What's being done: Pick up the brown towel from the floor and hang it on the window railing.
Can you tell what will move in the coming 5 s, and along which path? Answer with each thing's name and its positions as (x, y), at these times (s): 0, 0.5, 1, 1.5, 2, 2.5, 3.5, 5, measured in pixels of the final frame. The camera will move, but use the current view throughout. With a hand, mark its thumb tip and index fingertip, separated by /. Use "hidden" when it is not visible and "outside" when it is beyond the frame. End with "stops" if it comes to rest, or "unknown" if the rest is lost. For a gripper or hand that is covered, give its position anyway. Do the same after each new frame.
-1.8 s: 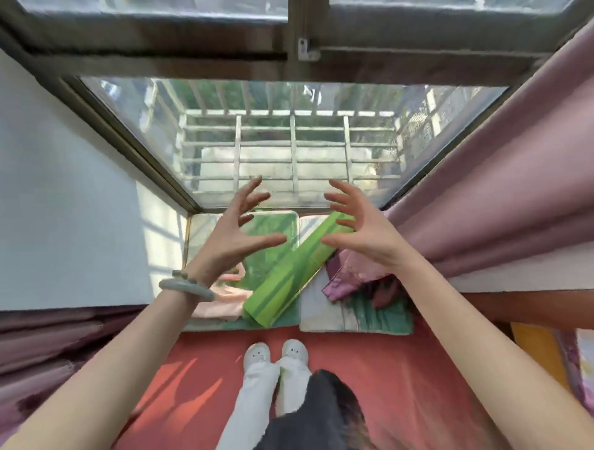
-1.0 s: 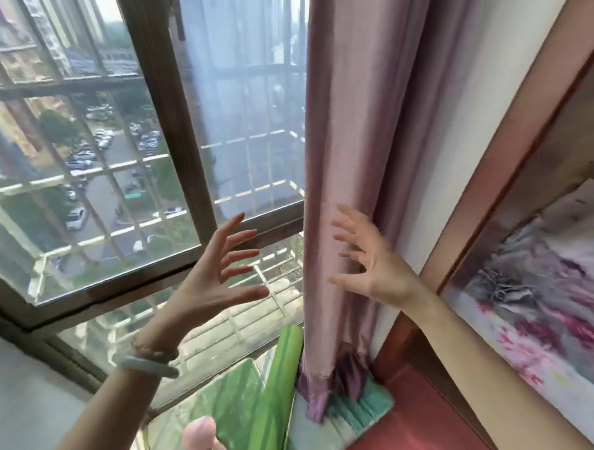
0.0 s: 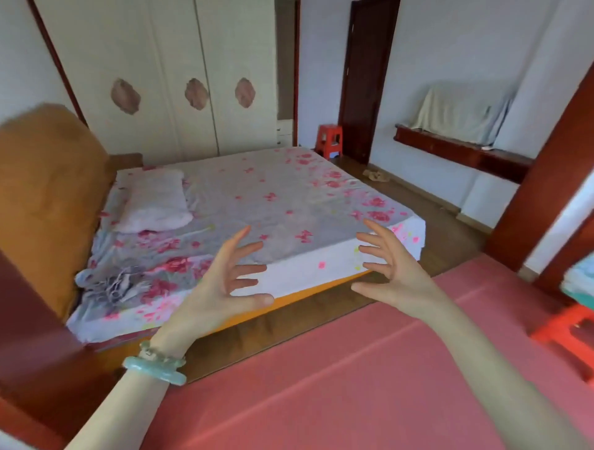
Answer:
left hand: (274, 300)/(251, 225) (439, 228)/(419, 184) (471, 179)/(463, 156) (497, 161)/(492, 146) (507, 146)/(498, 134) (487, 124)/(479, 116) (447, 107)/(435, 103) (383, 101)/(378, 97)
right hand: (350, 284)/(363, 219) (483, 246)/(505, 196) (499, 202)/(522, 170) (525, 178)/(544, 153) (527, 154)/(538, 134) (502, 131)/(508, 116) (451, 112)/(451, 102) (388, 103)/(388, 97)

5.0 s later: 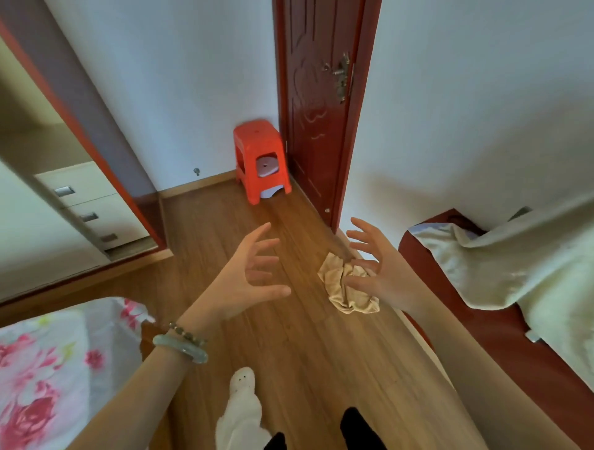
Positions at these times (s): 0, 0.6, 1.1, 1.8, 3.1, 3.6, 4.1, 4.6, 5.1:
brown towel: (345, 284) (345, 284) (345, 284) (345, 284) (349, 285) (345, 246) (355, 188) (365, 186) (355, 333)
left hand: (294, 290)/(272, 222) (278, 170)/(290, 142) (320, 152)/(334, 131) (331, 190)/(344, 181) (328, 286)/(334, 285) (335, 237)/(342, 235) (351, 166)/(354, 170) (378, 156)/(375, 158) (400, 305)/(399, 297)
right hand: (340, 282)/(348, 222) (313, 187)/(337, 156) (344, 173)/(370, 151) (348, 205)/(370, 200) (349, 302)/(352, 298) (360, 249)/(361, 245) (372, 191)/(371, 188) (379, 209)/(378, 196) (355, 418)/(379, 436)

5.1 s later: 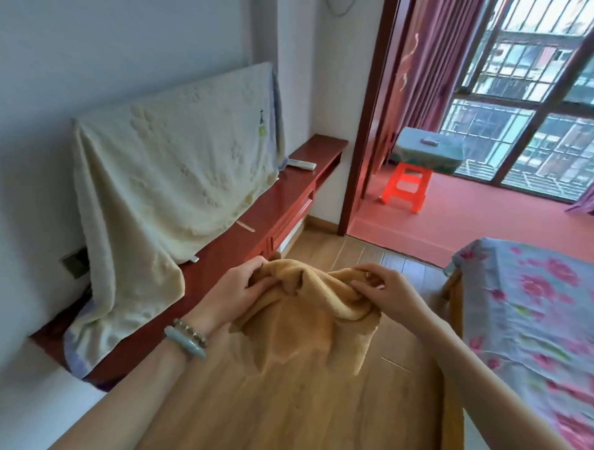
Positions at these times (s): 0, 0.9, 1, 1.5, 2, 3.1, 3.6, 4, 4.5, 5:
brown towel: (304, 311) (424, 198) (434, 193) (474, 155) (483, 129) (533, 100) (535, 91) (533, 87) (523, 83) (515, 81)
left hand: (278, 278)/(272, 281) (421, 168)/(414, 173) (427, 165)/(425, 169) (477, 127)/(469, 137) (487, 106)/(479, 114) (537, 80)/(533, 87) (538, 76)/(537, 76) (537, 73)/(537, 74) (532, 69)/(532, 72) (521, 73)/(519, 78)
right hand: (351, 286)/(348, 273) (472, 189)/(470, 182) (478, 179)/(476, 173) (508, 146)/(507, 139) (516, 119)/(516, 114) (558, 95)/(558, 91) (556, 87)/(555, 84) (552, 82)/(553, 77) (533, 79)/(533, 67) (528, 66)/(527, 65)

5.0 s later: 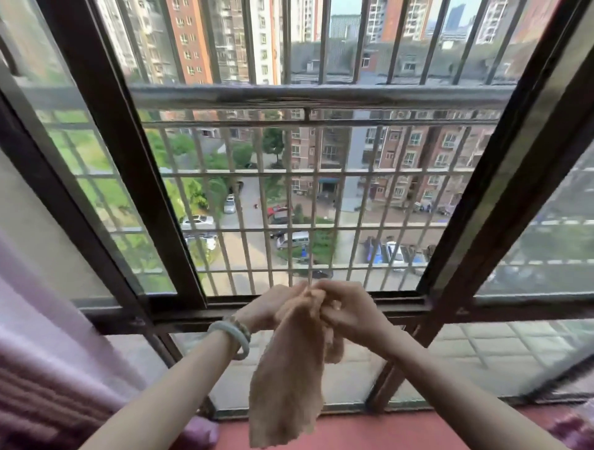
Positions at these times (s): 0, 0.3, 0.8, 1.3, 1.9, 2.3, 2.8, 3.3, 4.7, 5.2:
brown towel: (291, 364) (297, 326) (327, 314) (314, 298) (318, 291) (333, 249) (337, 235) (352, 184) (363, 194) (362, 197)
left hand: (308, 287)/(306, 311) (275, 261)/(284, 262) (310, 291)/(311, 268) (296, 226)/(301, 226) (315, 271)/(312, 248) (283, 244)/(287, 245) (286, 134)/(278, 148) (285, 90)/(283, 88) (323, 119)/(305, 125) (325, 140)/(313, 122)
right hand: (314, 307)/(307, 307) (327, 255)/(328, 264) (342, 241)/(330, 245) (352, 285)/(349, 266) (319, 208)/(319, 216) (375, 157)/(379, 166) (418, 107)/(414, 118) (439, 39)/(436, 46) unknown

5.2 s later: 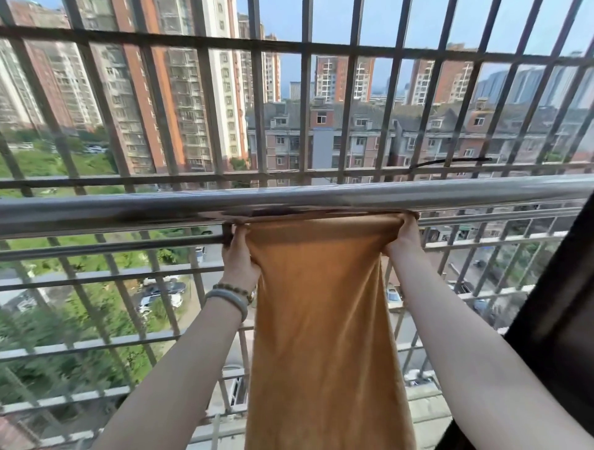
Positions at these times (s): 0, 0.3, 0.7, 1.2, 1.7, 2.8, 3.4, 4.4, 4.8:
brown towel: (323, 320) (323, 323) (322, 327) (321, 329) (328, 333) (324, 305) (318, 304) (324, 294) (326, 295)

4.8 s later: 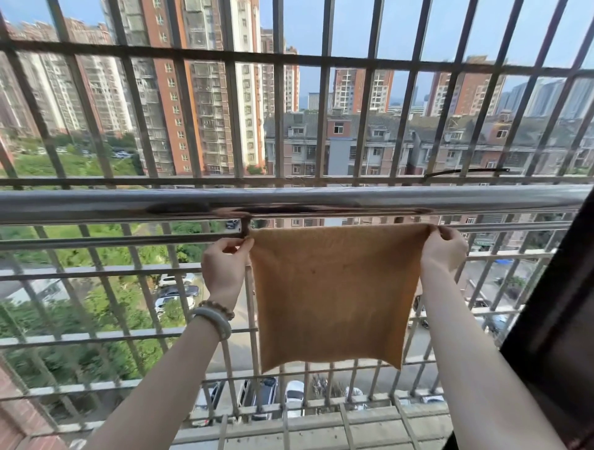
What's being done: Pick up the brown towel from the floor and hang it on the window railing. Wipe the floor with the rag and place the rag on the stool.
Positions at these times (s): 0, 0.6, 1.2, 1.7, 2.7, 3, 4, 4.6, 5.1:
left hand: (251, 237)/(247, 243) (255, 246)/(253, 248) (263, 269)/(256, 269) (254, 270)/(249, 269) (232, 276)/(167, 200) (197, 316)/(106, 209) unknown
right hand: (437, 229)/(436, 227) (436, 238)/(432, 237) (414, 248)/(417, 246) (418, 259)/(420, 256) (286, 263)/(310, 183) (282, 295)/(317, 191) unknown

